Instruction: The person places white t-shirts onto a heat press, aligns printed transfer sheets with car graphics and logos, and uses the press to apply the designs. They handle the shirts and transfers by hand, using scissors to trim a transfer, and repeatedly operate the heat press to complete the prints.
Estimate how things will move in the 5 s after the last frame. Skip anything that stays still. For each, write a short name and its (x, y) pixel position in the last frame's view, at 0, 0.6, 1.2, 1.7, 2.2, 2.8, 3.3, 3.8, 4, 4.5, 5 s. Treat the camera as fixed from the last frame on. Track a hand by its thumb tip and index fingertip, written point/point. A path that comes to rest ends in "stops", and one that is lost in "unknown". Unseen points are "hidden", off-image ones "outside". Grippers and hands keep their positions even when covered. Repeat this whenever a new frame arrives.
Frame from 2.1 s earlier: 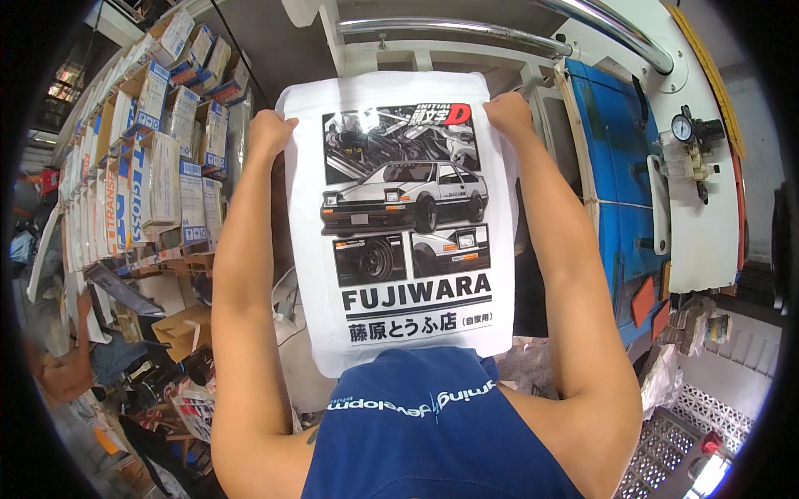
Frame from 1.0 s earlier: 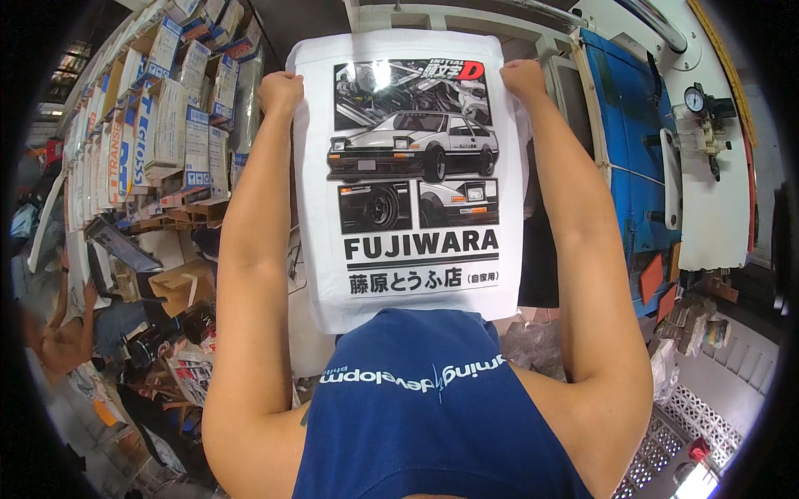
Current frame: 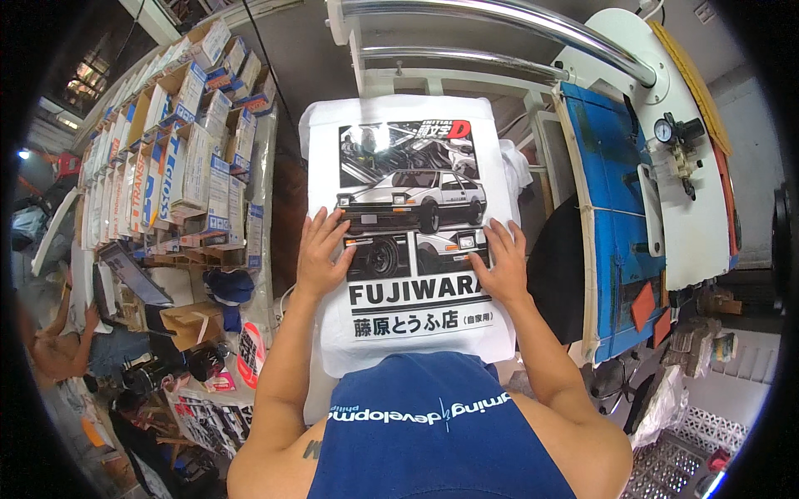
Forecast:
left hand: (349, 249)/(347, 223) (348, 249)/(347, 224) (349, 248)/(347, 222) (348, 247)/(346, 222) (349, 247)/(346, 222) (346, 247)/(345, 223) (348, 246)/(345, 221) (306, 173)/(310, 170) (309, 161)/(320, 161) (270, 161)/(271, 150) (263, 166)/(267, 157)

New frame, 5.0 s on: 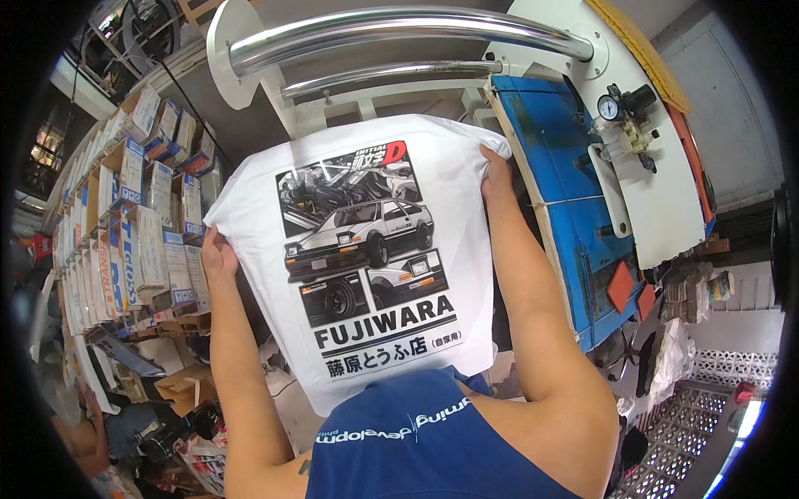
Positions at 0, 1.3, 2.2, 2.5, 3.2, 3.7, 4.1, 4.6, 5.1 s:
white t-shirt with Fujiwara car print: (365, 262) (364, 263) (363, 265) (363, 259) (363, 262) (365, 262) (367, 261) (370, 262) (366, 281)
left hand: (216, 225)/(218, 215) (238, 245)/(232, 235) (297, 287)/(296, 280) (255, 216)/(266, 212) (223, 214)/(219, 205) (223, 217)/(217, 202) (226, 217)/(219, 203) (286, 336)/(303, 332) (241, 358)/(244, 345)
right hand: (478, 143)/(478, 142) (465, 186)/(477, 168) (453, 236)/(455, 226) (444, 159)/(456, 156) (486, 151)/(482, 136) (485, 157)/(480, 143) (486, 155)/(486, 142) (481, 293)/(468, 298) (532, 277)/(527, 274)

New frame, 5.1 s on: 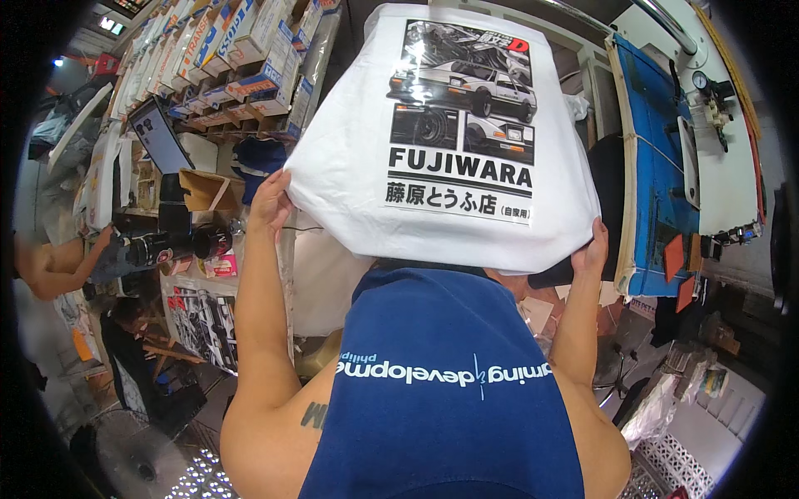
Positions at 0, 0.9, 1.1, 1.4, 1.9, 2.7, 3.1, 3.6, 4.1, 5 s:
left hand: (288, 172)/(295, 165) (272, 178)/(276, 168) (275, 178)/(278, 170) (282, 178)/(290, 173) (284, 184)/(289, 182) (366, 196)/(371, 197) (340, 188)/(343, 187) (379, 215)/(388, 202) (378, 215)/(384, 201) (311, 177)/(325, 176)
right hand: (597, 216)/(592, 215) (592, 226)/(597, 220) (594, 227)/(600, 222) (585, 227)/(581, 227) (596, 229)/(591, 229) (530, 215)/(523, 214) (526, 221)/(524, 219) (519, 233)/(531, 217) unknown

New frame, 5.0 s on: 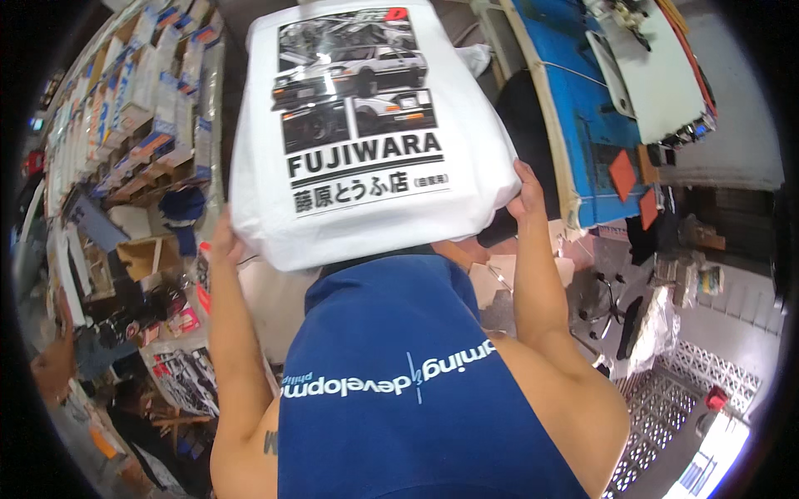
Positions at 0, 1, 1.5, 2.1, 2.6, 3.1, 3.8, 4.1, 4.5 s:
white t-shirt with Fujiwara car print: (362, 127) (349, 126) (353, 124) (420, 272) stops
blue heat press head with control box: (605, 85) (605, 85) (605, 85) (604, 75) (564, 67) (432, 87) (364, 90) stops
black t-shirt with small chest logo: (522, 131) (522, 131) (522, 131) (522, 131) (522, 131) (522, 131) (522, 131) (528, 136) (563, 153)
left hand: (235, 206)/(248, 200) (203, 218)/(188, 189) (207, 220)/(196, 197) (306, 227)/(303, 209) (307, 224)/(302, 206) (247, 259)/(243, 239) (315, 311)/(316, 305) (358, 331)/(360, 328) (508, 274)/(496, 260)
right hand: (510, 159)/(502, 158) (538, 160)/(546, 151) (529, 167)/(533, 156) (646, 140)/(658, 151) (603, 125)/(617, 131) (439, 137)/(554, 63) (517, 116)/(532, 89) (566, 74)/(566, 72) (568, 95)/(564, 91)

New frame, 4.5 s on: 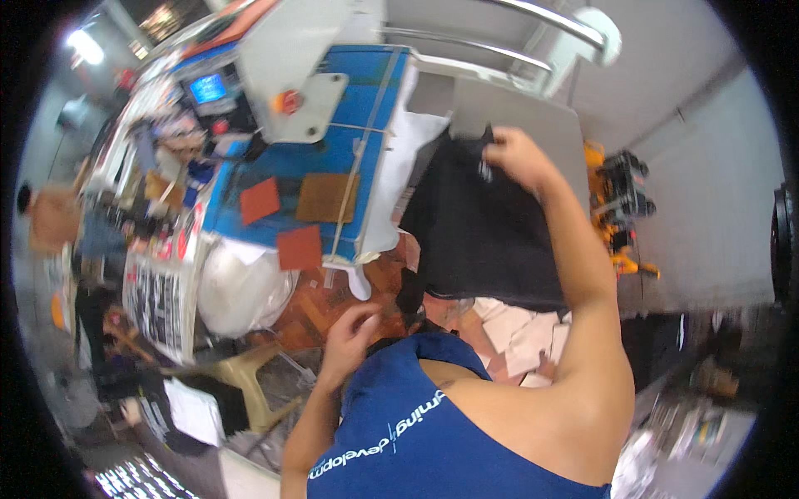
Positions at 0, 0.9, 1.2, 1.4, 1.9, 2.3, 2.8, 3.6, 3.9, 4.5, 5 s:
black t-shirt with small chest logo: (481, 225) outside outside outside hidden outside outside outside outside hidden hidden
left hand: (372, 324)/(369, 308) outside outside unknown
right hand: (487, 157)/(491, 156) (389, 432)/(376, 442) (321, 490)/(315, 492) outside unknown

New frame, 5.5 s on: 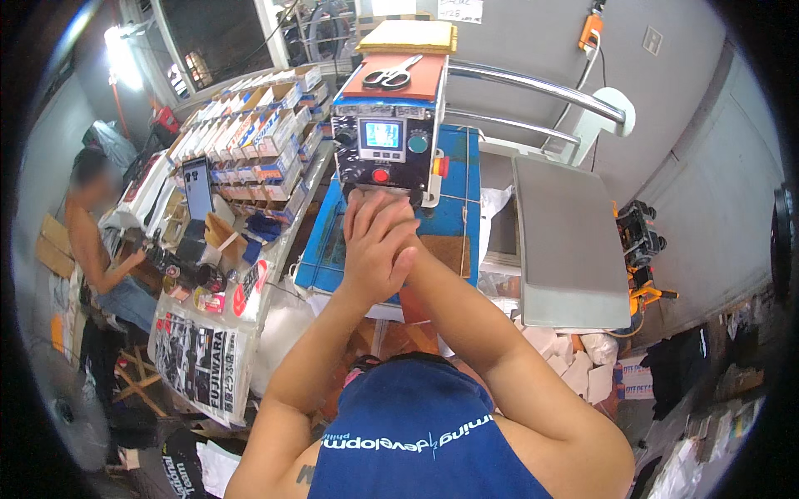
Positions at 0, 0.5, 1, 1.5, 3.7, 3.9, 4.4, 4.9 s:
white t-shirt with Fujiwara car print: (375, 309) (375, 309) (375, 309) (375, 309) outside hidden outside outside
red square rubber pad: (422, 303) (423, 305) (451, 254) (465, 245) hidden hidden hidden hidden
left hand: (417, 249)/(411, 220) (421, 324)/(423, 298) (437, 291)/(447, 274) (286, 304)/(286, 292) unknown
right hand: (347, 215)/(356, 212) (352, 216)/(362, 207) (357, 217)/(360, 208) (376, 218)/(394, 219) unknown

